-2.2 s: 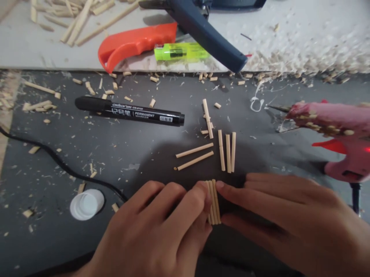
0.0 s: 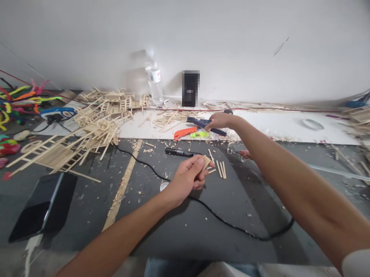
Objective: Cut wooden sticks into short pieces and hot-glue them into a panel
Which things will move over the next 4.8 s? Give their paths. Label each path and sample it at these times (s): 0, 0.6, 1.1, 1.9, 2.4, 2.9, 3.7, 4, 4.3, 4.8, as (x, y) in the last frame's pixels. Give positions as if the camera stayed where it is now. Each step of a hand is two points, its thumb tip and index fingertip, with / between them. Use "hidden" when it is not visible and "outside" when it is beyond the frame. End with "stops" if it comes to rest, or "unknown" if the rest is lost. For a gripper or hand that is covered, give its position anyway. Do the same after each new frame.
small panel of glued wooden sticks: (206, 162) (211, 169) (210, 171) (206, 171) (205, 161) (205, 162) (218, 176) (223, 180) (222, 184) (223, 188)
dark blue cutting pliers: (203, 124) (223, 163) (223, 177) (219, 175) (210, 118) (194, 121) (199, 124) stops
left hand: (208, 158)/(212, 169) (209, 163)/(217, 180) (211, 165)/(215, 184) (207, 163)/(210, 180) (205, 158)/(212, 168) (206, 159)/(213, 167) (220, 178)/(224, 187) (220, 183)/(221, 184) (215, 185)/(219, 184) (214, 192)/(225, 185)
right hand: (206, 128)/(209, 125) (230, 170)/(226, 168) (235, 183)/(228, 175) (236, 185)/(235, 184) (207, 128)/(217, 135) (193, 126)/(199, 120) (218, 176)/(220, 178) (222, 179)/(224, 181) (222, 186)/(222, 183) (224, 188)/(219, 185)

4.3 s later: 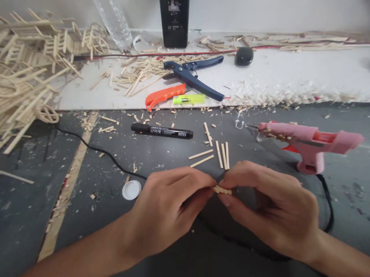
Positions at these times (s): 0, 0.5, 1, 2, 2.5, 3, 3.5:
small panel of glued wooden sticks: (222, 190) (224, 204) (236, 197) (224, 187) (209, 202) (223, 182) (213, 187)
short wooden stick: hidden hidden (216, 204) (173, 170) (140, 150) (155, 146) (180, 182)
left hand: (209, 191)/(216, 190) (205, 204)/(228, 197) (206, 204)/(231, 205) (160, 164)/(180, 167) (123, 132)/(144, 153) (167, 152)/(166, 157) (219, 193)/(212, 196)
right hand: (221, 194)/(222, 192) (224, 202)/(215, 208) (234, 208)/(237, 211) (235, 195)/(242, 198) (227, 202)/(232, 204) (241, 185)/(243, 189) (221, 200)/(222, 202)

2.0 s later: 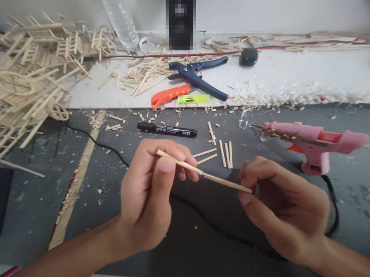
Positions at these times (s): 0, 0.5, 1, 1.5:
small panel of glued wooden sticks: (228, 184) (213, 199) (228, 179) (217, 183)
short wooden stick: (180, 163) (150, 143) (162, 142) (185, 177)
left hand: (168, 157)/(187, 161) (134, 126)/(153, 146) (172, 148)/(172, 152) (224, 189)/(217, 191)
right hand: (239, 192)/(246, 195) (230, 199)/(235, 201) (245, 181)/(247, 185) (225, 196)/(226, 197)

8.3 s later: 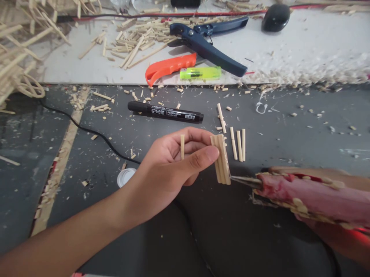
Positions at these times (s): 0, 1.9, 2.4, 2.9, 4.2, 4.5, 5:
small panel of glued wooden sticks: (221, 159) (229, 188) (220, 181) (226, 168) (226, 176) (227, 176) (230, 176)
pink hot glue gun: (331, 202) (336, 125) stops
short wooden stick: (183, 146) (197, 175) (230, 193) (259, 208) (236, 175) stops
left hand: (224, 145)/(219, 152) (234, 188)/(217, 110) (227, 200)/(234, 121) (221, 177)/(232, 170) (222, 181)/(224, 181) (222, 181)/(224, 180) (219, 180)/(225, 184)

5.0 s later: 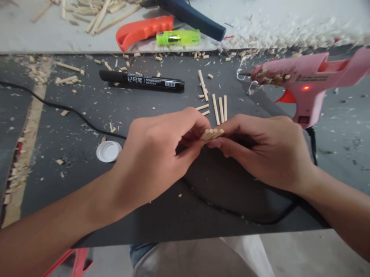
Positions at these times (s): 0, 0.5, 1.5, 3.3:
small panel of glued wooden sticks: (212, 135) (211, 135) (198, 149) (201, 145)
short wooden stick: (217, 135) (215, 135) (202, 148) (204, 145)
left hand: (200, 139)/(206, 141) (201, 140)/(207, 139) (184, 154)/(200, 146) (190, 157)/(202, 135)
right hand: (214, 138)/(212, 141) (212, 140)/(209, 141) (206, 162)/(208, 136) (212, 149)/(203, 140)

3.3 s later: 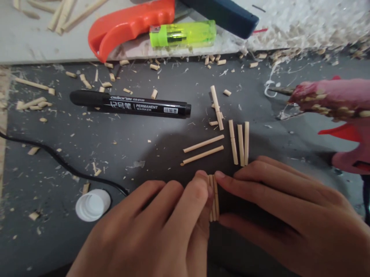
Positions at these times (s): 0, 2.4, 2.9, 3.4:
small panel of glued wooden sticks: (213, 198) (234, 236) (229, 206) (225, 206)
pink hot glue gun: (350, 112) hidden outside hidden
left hand: (198, 212)/(214, 183) (246, 242)/(241, 215) (228, 197)/(219, 180) (229, 199)/(226, 191)

